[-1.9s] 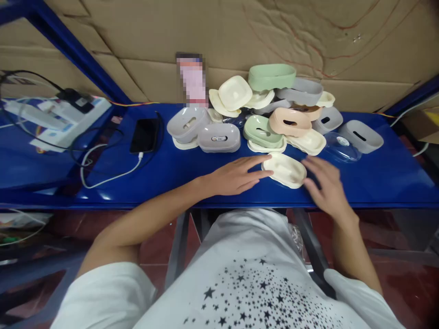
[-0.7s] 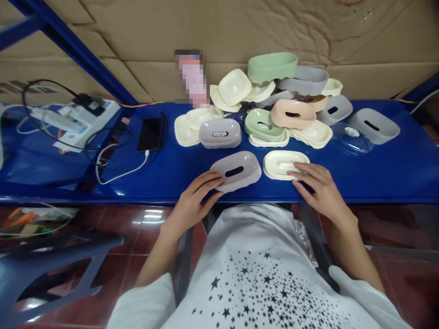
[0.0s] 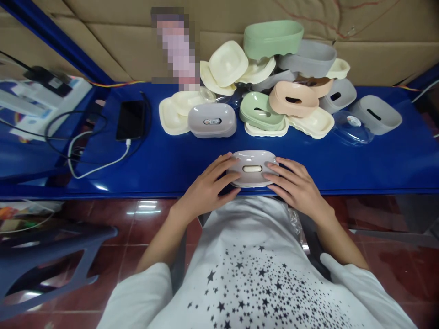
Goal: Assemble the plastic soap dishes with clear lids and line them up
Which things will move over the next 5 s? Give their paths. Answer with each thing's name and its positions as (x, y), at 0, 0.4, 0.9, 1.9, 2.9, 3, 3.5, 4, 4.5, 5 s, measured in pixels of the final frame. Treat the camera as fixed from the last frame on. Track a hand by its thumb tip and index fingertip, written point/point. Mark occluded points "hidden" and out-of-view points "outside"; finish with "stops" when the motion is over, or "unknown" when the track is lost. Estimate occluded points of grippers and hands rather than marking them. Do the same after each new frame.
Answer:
grey slotted soap dish: (252, 168) (251, 169) (250, 169) hidden (247, 172) (246, 171) (247, 175) (248, 174) (260, 171) (304, 152)
clear lid with sticker: (352, 127) (352, 127) (352, 127) (352, 127) (360, 155) (358, 160) (247, 170) (248, 169) (260, 167) (305, 147)
peach slotted soap dish: (294, 100) (294, 100) (274, 133) (251, 170) (290, 151) (290, 151) (290, 151) (290, 151) (327, 150) (355, 147)
left hand: (238, 189)/(244, 178) (239, 192)/(240, 180) (238, 189)/(234, 157) (238, 191)/(241, 169) (234, 190)/(235, 179) (233, 189)/(237, 173) (240, 196)/(236, 156) (240, 194)/(240, 160) (245, 190)/(247, 162) (236, 143)/(232, 116)
right hand: (271, 187)/(261, 175) (297, 148)/(299, 120) (285, 156)/(274, 141) (260, 193)/(243, 184) (347, 168)/(367, 151) (353, 176)/(369, 159) (248, 192)/(245, 170) (254, 190)/(246, 167) (316, 173)/(316, 153) (344, 163)/(344, 149)

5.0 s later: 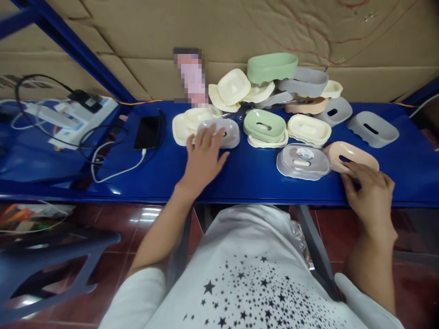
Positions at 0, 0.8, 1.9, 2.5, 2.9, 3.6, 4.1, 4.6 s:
grey slotted soap dish: (303, 163) (303, 163) (282, 161) (285, 160) (287, 159) (284, 160) (279, 160) (293, 155)
clear lid with sticker: (304, 158) (304, 158) (282, 157) (286, 155) (288, 155) (285, 156) (280, 156) (294, 151)
peach slotted soap dish: (351, 159) (327, 125) (321, 127) (342, 120) (321, 138) (333, 153) (329, 162) (282, 197)
grey slotted soap dish: (219, 133) (213, 146) (213, 146) (213, 146) (213, 146) (213, 146) (213, 146) (209, 146)
cream drain tray: (309, 130) (309, 130) (309, 130) (309, 130) (309, 130) (314, 155) (319, 162) (276, 195)
left hand: (238, 153)/(235, 130) (262, 188)/(275, 175) (274, 185)/(283, 169) (275, 188)/(288, 167) (272, 191)/(281, 175) (269, 192)/(279, 175) (263, 188)/(272, 171) (228, 172)/(233, 151)
right hand: (342, 175)/(341, 161) (321, 139)/(321, 129) (318, 146)/(324, 132) (333, 149)/(340, 137) (322, 157)/(329, 143) (324, 171)/(331, 156) (323, 181)/(321, 167) (287, 216)/(274, 206)

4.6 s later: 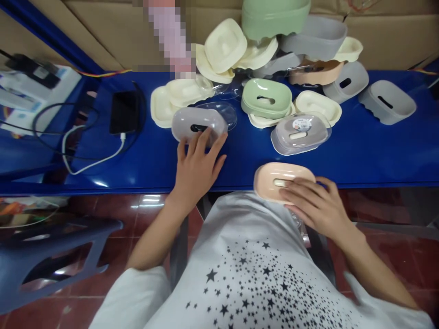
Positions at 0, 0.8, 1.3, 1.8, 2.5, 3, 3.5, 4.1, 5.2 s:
grey slotted soap dish: (300, 135) (300, 135) (300, 135) (300, 135) (300, 135) (328, 134) (335, 137) stops
clear lid with sticker: (302, 129) (302, 129) (302, 129) (302, 129) (302, 129) (331, 130) (342, 131) stops
peach slotted soap dish: (284, 183) (208, 169) (216, 166) (223, 162) (246, 152) (247, 146) (247, 145) (269, 138) (269, 138)
grey slotted soap dish: (199, 126) (152, 145) (152, 145) (152, 145) (153, 145) (159, 150) (180, 145) (207, 165) (225, 170)
clear lid with sticker: (221, 116) (225, 134) (222, 154) (224, 158) (248, 149) (247, 142) (247, 141) (270, 133) (270, 133)
cream drain tray: (165, 106) (165, 106) (165, 106) (165, 106) (165, 106) (165, 106) (165, 106) (179, 132) hidden
left hand: (224, 157)/(228, 132) (207, 188)/(211, 181) (221, 187)/(193, 158) (219, 182)/(211, 156) (188, 159)/(180, 141) (184, 160)/(184, 148) (151, 129)/(162, 114) (184, 149)/(190, 145) (208, 184)/(194, 150)
right hand: (289, 202)/(277, 193) (234, 155)/(224, 142) (242, 167)/(228, 153) (249, 176)/(220, 175) (262, 175)/(248, 160) (289, 167)/(293, 135) (259, 175)/(250, 154) (216, 178)/(208, 170) (224, 194)/(219, 186)

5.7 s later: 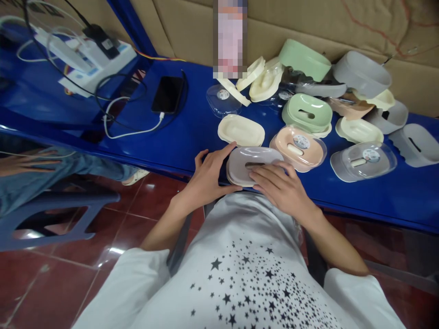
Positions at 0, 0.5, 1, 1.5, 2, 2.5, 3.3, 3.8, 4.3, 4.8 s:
grey slotted soap dish: (254, 166) (253, 169) (255, 172) (255, 172) (256, 168) (256, 167) (254, 167) (256, 167) (270, 175) (263, 159)
cream drain tray: (241, 131) (241, 131) (241, 131) (241, 131) (241, 131) (241, 131) (241, 131) (241, 131) (251, 134) (203, 144)
clear lid with sticker: (224, 99) (224, 99) (224, 99) (224, 99) (224, 99) (222, 108) (256, 162) (258, 163) (273, 171) (265, 155)
left hand: (244, 187)/(237, 143) (244, 191)/(243, 155) (244, 198)/(245, 152) (242, 195)/(249, 158) (221, 147)/(233, 137) (217, 123)/(222, 110) (249, 186)/(255, 159) (251, 185)/(258, 161) (235, 156)/(241, 138) (193, 161)/(191, 156)
right hand: (255, 185)/(246, 176) (257, 189)/(247, 179) (259, 194)/(252, 178) (261, 192)/(250, 181) (262, 187)/(253, 175) (263, 186)/(253, 172) (265, 186)/(268, 159) (269, 186)/(275, 157) (277, 196)/(290, 172) (263, 180)/(278, 161)

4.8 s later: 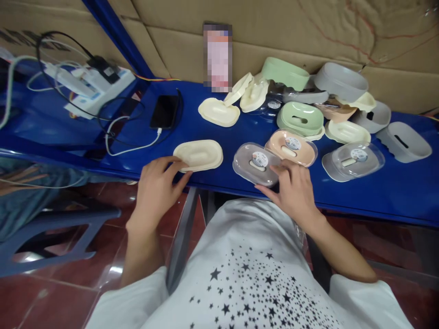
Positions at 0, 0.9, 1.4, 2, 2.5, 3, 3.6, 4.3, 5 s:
grey slotted soap dish: (257, 165) (255, 136) stops
cream drain tray: (198, 155) (220, 163) (220, 154) (251, 178) hidden hidden hidden hidden hidden
clear lid with sticker: (259, 161) (257, 130) stops
green slotted soap dish: (300, 119) (300, 119) (324, 123) (295, 151) (255, 180) (255, 177) (259, 172) (259, 172) (278, 172)
clear lid with sticker: hidden (275, 109) (275, 109) (275, 109) (275, 109) (275, 109) (275, 109) (275, 109) (280, 126)
left hand: (189, 172)/(188, 167) (211, 179)/(210, 177) (216, 171)/(216, 159) (242, 194)/(243, 173) (245, 198)/(245, 178) (246, 194)/(250, 171) (265, 95)/(259, 79) (272, 85)/(265, 80) (286, 166)/(323, 142)
right hand: (258, 185)/(271, 166) (337, 167)/(337, 152) (351, 129)/(351, 118) (303, 181)/(301, 168) (263, 200)/(254, 191) (262, 201)/(250, 188) (267, 195)/(258, 180) (268, 194)/(260, 179) (277, 187)/(323, 168)

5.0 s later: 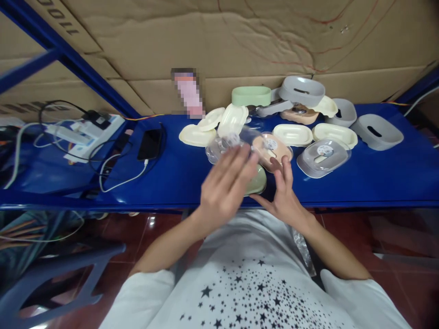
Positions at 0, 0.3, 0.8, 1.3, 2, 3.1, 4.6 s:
green slotted soap dish: (252, 180) (240, 179) (243, 180) (239, 182) (238, 182) (270, 174) hidden
clear lid with sticker: (237, 143) (239, 175) (244, 177) (242, 178) (241, 179) (275, 168) hidden
cream drain tray: (197, 135) (197, 135) (197, 135) (197, 135) (197, 135) (185, 178) (228, 197)
green slotted soap dish: (251, 95) (251, 95) (251, 95) (251, 95) (251, 95) (251, 95) (244, 156)
left hand: (247, 176)/(262, 152) (260, 195)/(271, 184) (235, 199)/(232, 182) (237, 200)/(232, 181) (235, 203)/(226, 184) (193, 193)/(200, 186) (228, 214)/(216, 184)
right hand: (255, 194)/(276, 172) (257, 197)/(257, 169) (264, 194)/(250, 175) (256, 196)/(245, 175) (255, 198)/(239, 181) (275, 192)/(275, 173) (251, 182)/(238, 171)

